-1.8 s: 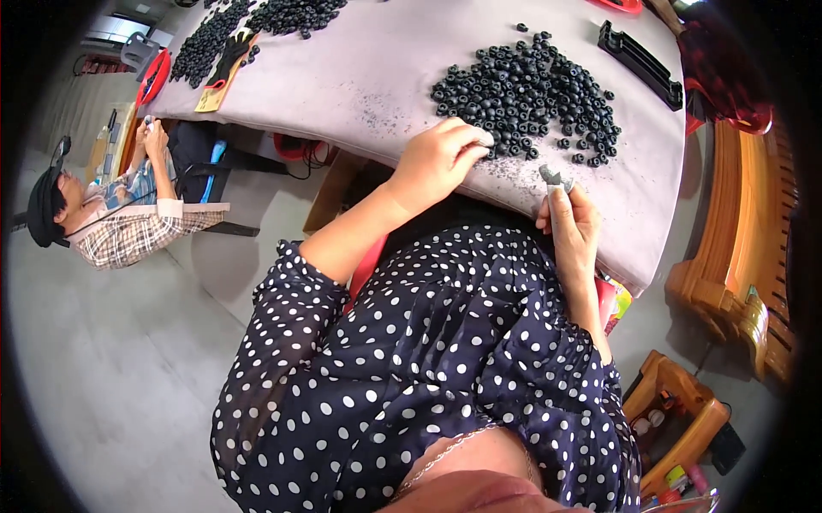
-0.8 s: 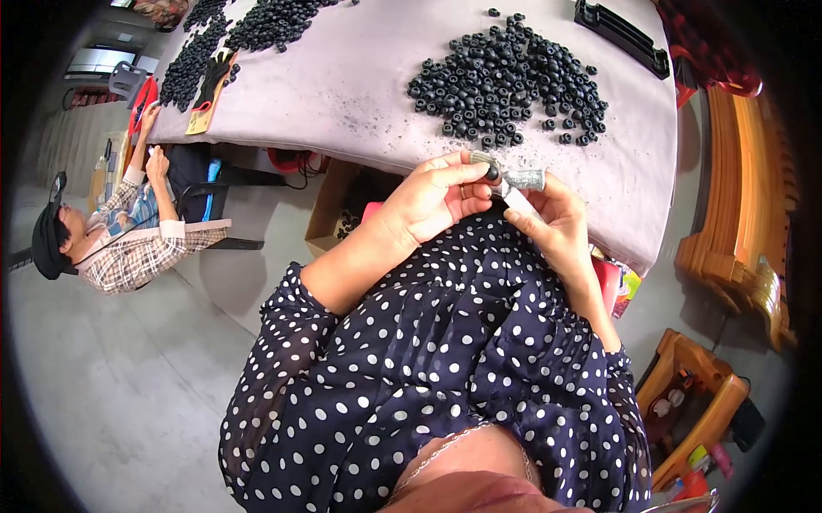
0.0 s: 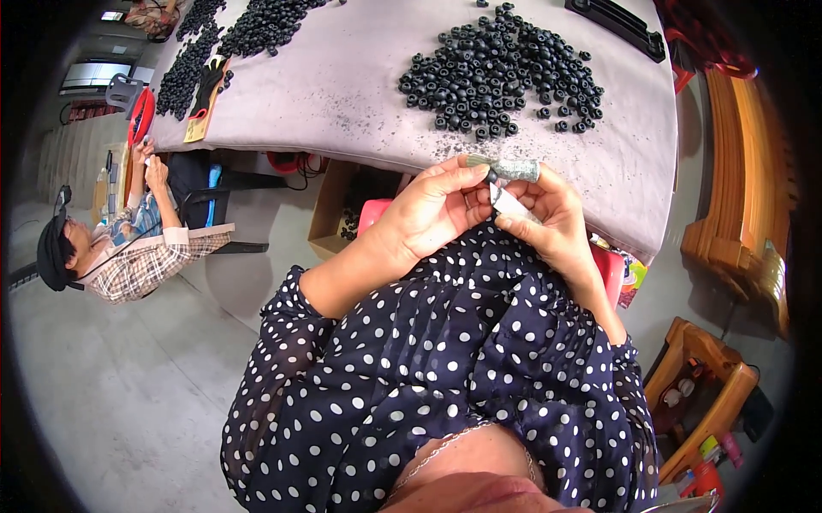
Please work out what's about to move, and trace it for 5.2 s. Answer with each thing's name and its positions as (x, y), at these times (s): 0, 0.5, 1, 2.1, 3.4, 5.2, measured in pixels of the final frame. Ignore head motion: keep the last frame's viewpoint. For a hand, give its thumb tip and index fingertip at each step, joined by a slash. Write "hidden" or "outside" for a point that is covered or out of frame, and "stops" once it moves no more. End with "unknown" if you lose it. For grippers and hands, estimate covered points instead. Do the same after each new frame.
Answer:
small trimming knife wrapped in white tape: (510, 204) (510, 202) (509, 203) (504, 202) (529, 181) (507, 198)
black ring-shaped bead: hidden hidden hidden hidden (481, 131) (489, 177)
left hand: (476, 170)/(486, 164) (477, 170)/(483, 169) (477, 172)/(479, 173) (473, 172)/(473, 172) (483, 141)/(484, 125) (479, 167)/(482, 166)
right hand: (501, 220)/(502, 174) (504, 221)/(500, 175) (508, 220)/(502, 176) (502, 216)/(496, 176) (522, 180)/(521, 159) (502, 208)/(502, 171)

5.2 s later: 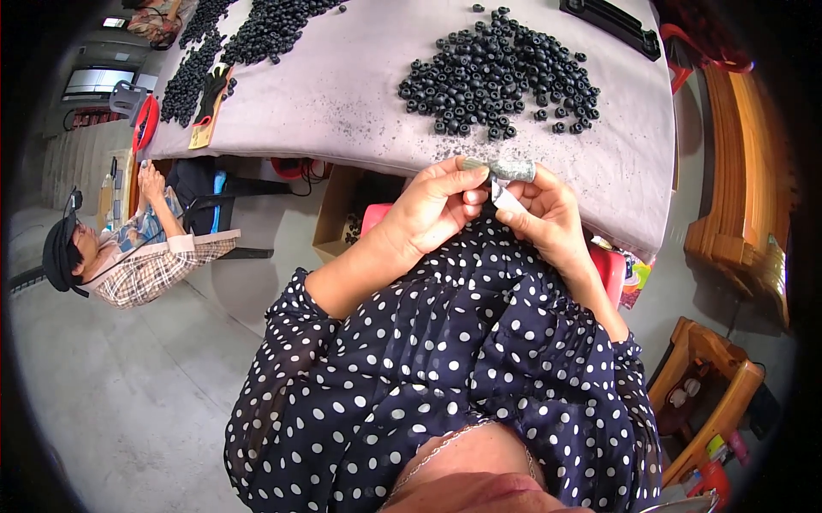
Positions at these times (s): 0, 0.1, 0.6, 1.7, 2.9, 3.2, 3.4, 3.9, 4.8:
small trimming knife wrapped in white tape: (506, 200) (506, 201) (510, 194) (502, 203) (514, 191) (515, 190) (514, 184) (505, 189) (500, 201)
black ring-shaped bead: hidden hidden hidden hidden (441, 127) (443, 126) (483, 163) (484, 161) (488, 177)
left hand: (478, 170)/(481, 169) (478, 173)/(480, 173) (476, 167)/(481, 169) (477, 175)/(482, 176) (441, 136)/(435, 121) (445, 139)/(439, 125) (476, 170)/(477, 160) (473, 156)/(482, 154) (475, 170)/(477, 171)
right hand: (501, 209)/(501, 174) (503, 208)/(500, 177) (506, 203)/(500, 176) (501, 211)/(495, 184) (508, 191)/(501, 177) (508, 190)/(500, 177) (509, 188)/(505, 169) (504, 195)/(495, 177) (497, 209)/(495, 180)

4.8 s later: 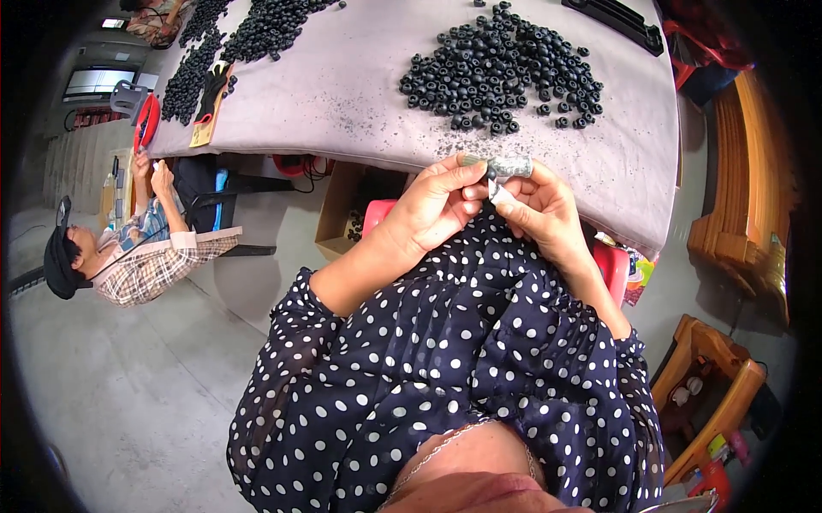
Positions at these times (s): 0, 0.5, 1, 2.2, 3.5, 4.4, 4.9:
small trimming knife wrapped in white tape: (503, 196) (503, 197) (513, 204) (520, 200) (507, 185) (502, 192) (503, 195)
black ring-shaped bead: hidden hidden hidden (460, 117) (486, 157) (487, 171) (487, 174)
left hand: (477, 165)/(479, 166) (478, 167)/(480, 168) (479, 171)/(485, 170) (458, 125)/(457, 112) (476, 152)/(480, 153) (481, 162)/(487, 154) (480, 166)/(486, 158)
right hand: (500, 205)/(498, 175) (504, 203)/(498, 175) (507, 196)/(498, 180) (514, 184)/(505, 175) (508, 188)/(504, 164) (502, 198)/(497, 170) (502, 197)/(494, 175)

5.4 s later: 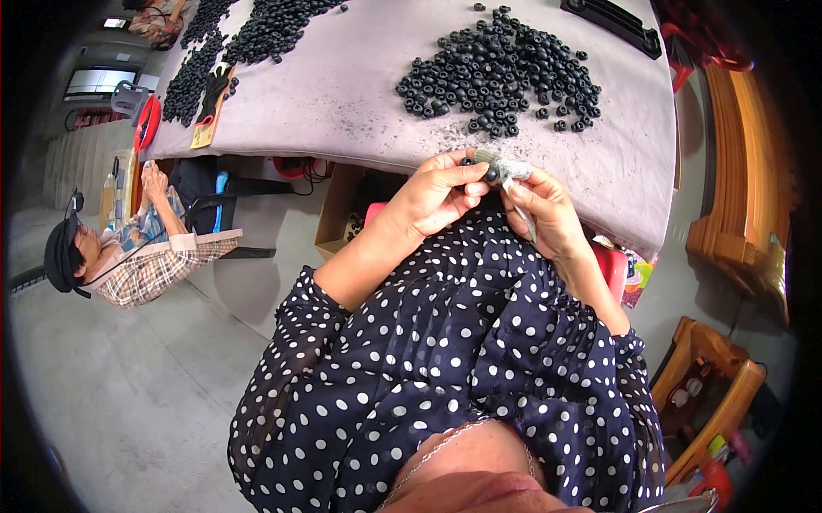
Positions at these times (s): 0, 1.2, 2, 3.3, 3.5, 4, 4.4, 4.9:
small trimming knife wrapped in white tape: (518, 205) (529, 204) (502, 199) (521, 195) (527, 192) (524, 190) stops
black ring-shaped bead: (493, 173) (492, 185) (486, 184) (467, 177) hidden hidden hidden hidden
left hand: (479, 165)/(489, 157) (484, 174)/(488, 168) (478, 174)/(483, 165) (453, 167)/(466, 167) (361, 164)/(384, 163) (300, 168)/(296, 167) (405, 109)/(405, 99) (415, 108)/(416, 92)
right hand: (511, 186)/(501, 175) (520, 184)/(507, 176) (503, 208)/(495, 179) (515, 187)/(504, 169) (521, 184)/(509, 162) (519, 180)/(507, 162) (519, 184)/(506, 164) (515, 186)/(502, 167)

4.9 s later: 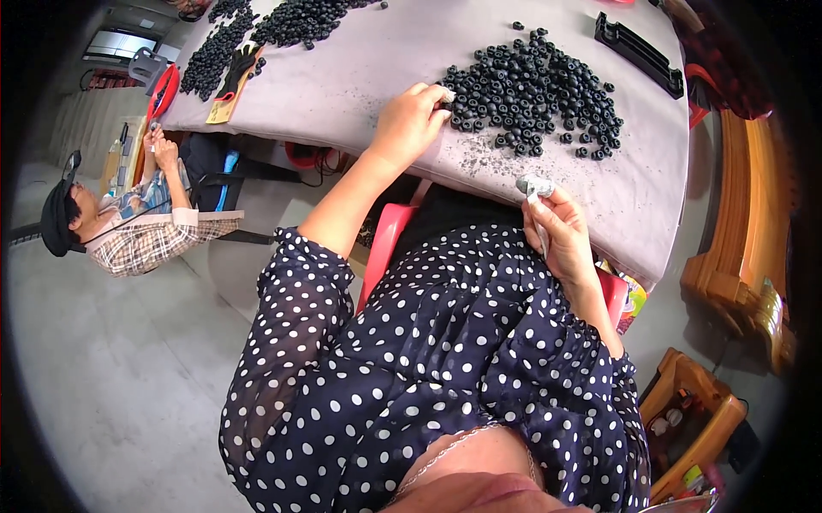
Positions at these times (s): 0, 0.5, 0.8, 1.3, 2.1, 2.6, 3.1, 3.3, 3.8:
black ring-shaped bead: (447, 106) (493, 166) (509, 186) (511, 188) (512, 193) (511, 189) (508, 191) (510, 190) (490, 177)
left hand: (445, 114)/(447, 100) (485, 163)/(487, 156) (496, 175)/(501, 174) (502, 175)/(508, 174) (506, 183)/(517, 176) (504, 181)/(515, 173) (502, 181)/(514, 173) (503, 181)/(516, 173) (477, 166)/(499, 168)
right hand: (535, 204)/(524, 184) (522, 214)/(519, 191) (520, 219)/(523, 189) (524, 218)/(520, 188) (527, 216)/(516, 190) (525, 215)/(516, 189) (522, 219)/(516, 190) (524, 218)/(517, 189) (537, 204)/(528, 188)

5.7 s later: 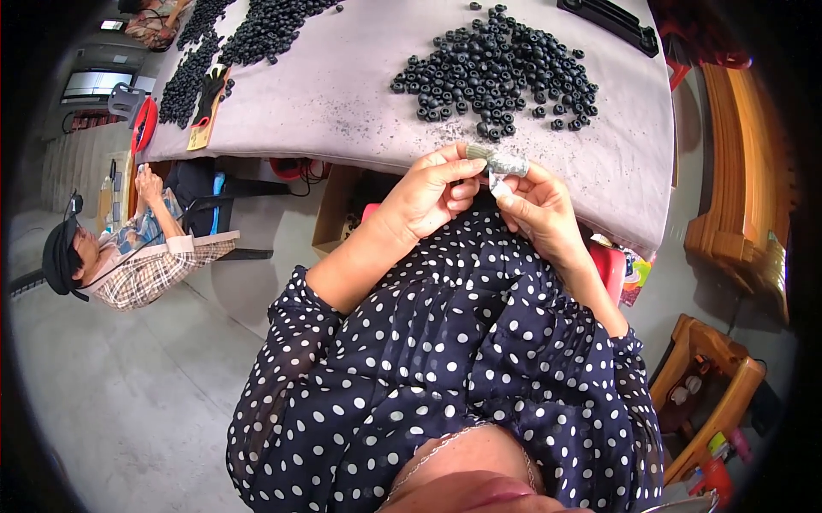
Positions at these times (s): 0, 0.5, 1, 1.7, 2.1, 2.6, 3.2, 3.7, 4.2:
small trimming knife wrapped in white tape: (501, 189) (512, 196) (534, 184) (495, 198) (502, 199) (503, 199) (526, 187) (530, 182) (531, 180)
black ring-shaped bead: (485, 171) (493, 177) (500, 191) (491, 178) (487, 177) (486, 183) (498, 198) (400, 143) hidden
left hand: (478, 163)/(483, 157) (483, 171)/(494, 158) (494, 182)/(502, 166) (482, 172)/(493, 156) (479, 171)/(490, 157) (479, 175)/(488, 161) (493, 187)/(503, 168) (395, 118)/(420, 120) (429, 111)/(420, 106)
right hand: (500, 197)/(494, 171) (508, 190)/(499, 177) (509, 190)/(504, 183) (501, 204)/(488, 173) (499, 211)/(488, 172) (500, 206)/(487, 172) (503, 196)/(498, 181) (506, 188)/(504, 178) (509, 185)/(509, 183)

